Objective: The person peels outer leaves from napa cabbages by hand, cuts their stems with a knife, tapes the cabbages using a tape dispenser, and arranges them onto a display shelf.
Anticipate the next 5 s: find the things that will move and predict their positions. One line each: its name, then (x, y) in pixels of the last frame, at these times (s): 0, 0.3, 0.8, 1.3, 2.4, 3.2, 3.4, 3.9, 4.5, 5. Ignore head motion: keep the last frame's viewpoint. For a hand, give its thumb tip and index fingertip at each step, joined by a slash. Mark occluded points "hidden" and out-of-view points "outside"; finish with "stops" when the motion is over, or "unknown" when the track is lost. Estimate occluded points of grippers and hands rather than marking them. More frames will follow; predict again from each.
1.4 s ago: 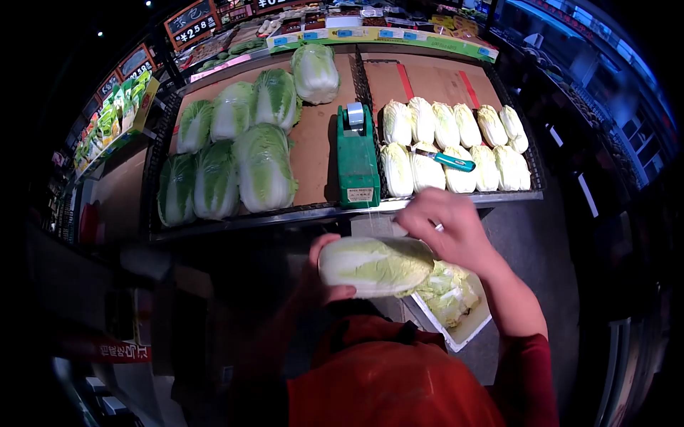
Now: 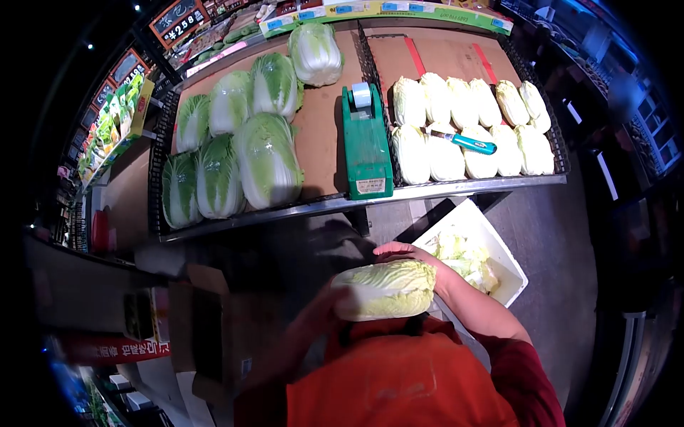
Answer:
pale napa cabbage: (384, 290) (370, 307) (370, 325) (370, 325) (379, 329) (410, 268) (437, 278) (475, 334) (450, 288) (425, 197)
strip of clear tape: hidden hidden (372, 255) (369, 256) (382, 265) (426, 308) hidden hidden hidden hidden
left hand: (345, 289)/(354, 279) (324, 291)/(344, 293) (334, 310)/(351, 316) (339, 310)/(353, 317) (355, 311)/(366, 320) (378, 251)/(392, 263) (403, 257)/(420, 271) (442, 357)/(449, 300) (418, 308)/(415, 254) (370, 206)/(398, 205)
right hand: (385, 259)/(376, 254) (376, 270)/(361, 271) (374, 201)/(370, 204) (367, 185)/(362, 192) (381, 204)/(380, 210) (433, 348)/(431, 343) (440, 322)/(438, 318) (521, 281)/(483, 282) (467, 279)/(463, 272) (432, 263)/(437, 243)

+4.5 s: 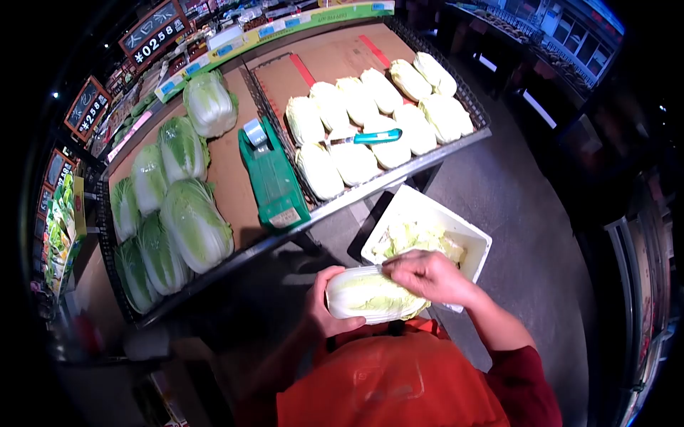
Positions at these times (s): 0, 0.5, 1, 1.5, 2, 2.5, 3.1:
pale napa cabbage: (376, 295) (325, 216) (361, 92) (396, 61) (402, 64) (393, 72) (393, 72)
left hand: (362, 320)/(340, 271) (279, 243)/(309, 229) (322, 263)/(307, 224) (318, 249)/(315, 237) (331, 247)/(330, 235) (345, 255)/(351, 252) (387, 311)/(392, 312)
right hand: (393, 280)/(389, 273) (351, 277)/(352, 256) (365, 135)/(392, 107) (395, 90)/(411, 64) (412, 83)/(428, 73) (469, 234)/(468, 235) (459, 353)/(461, 351)

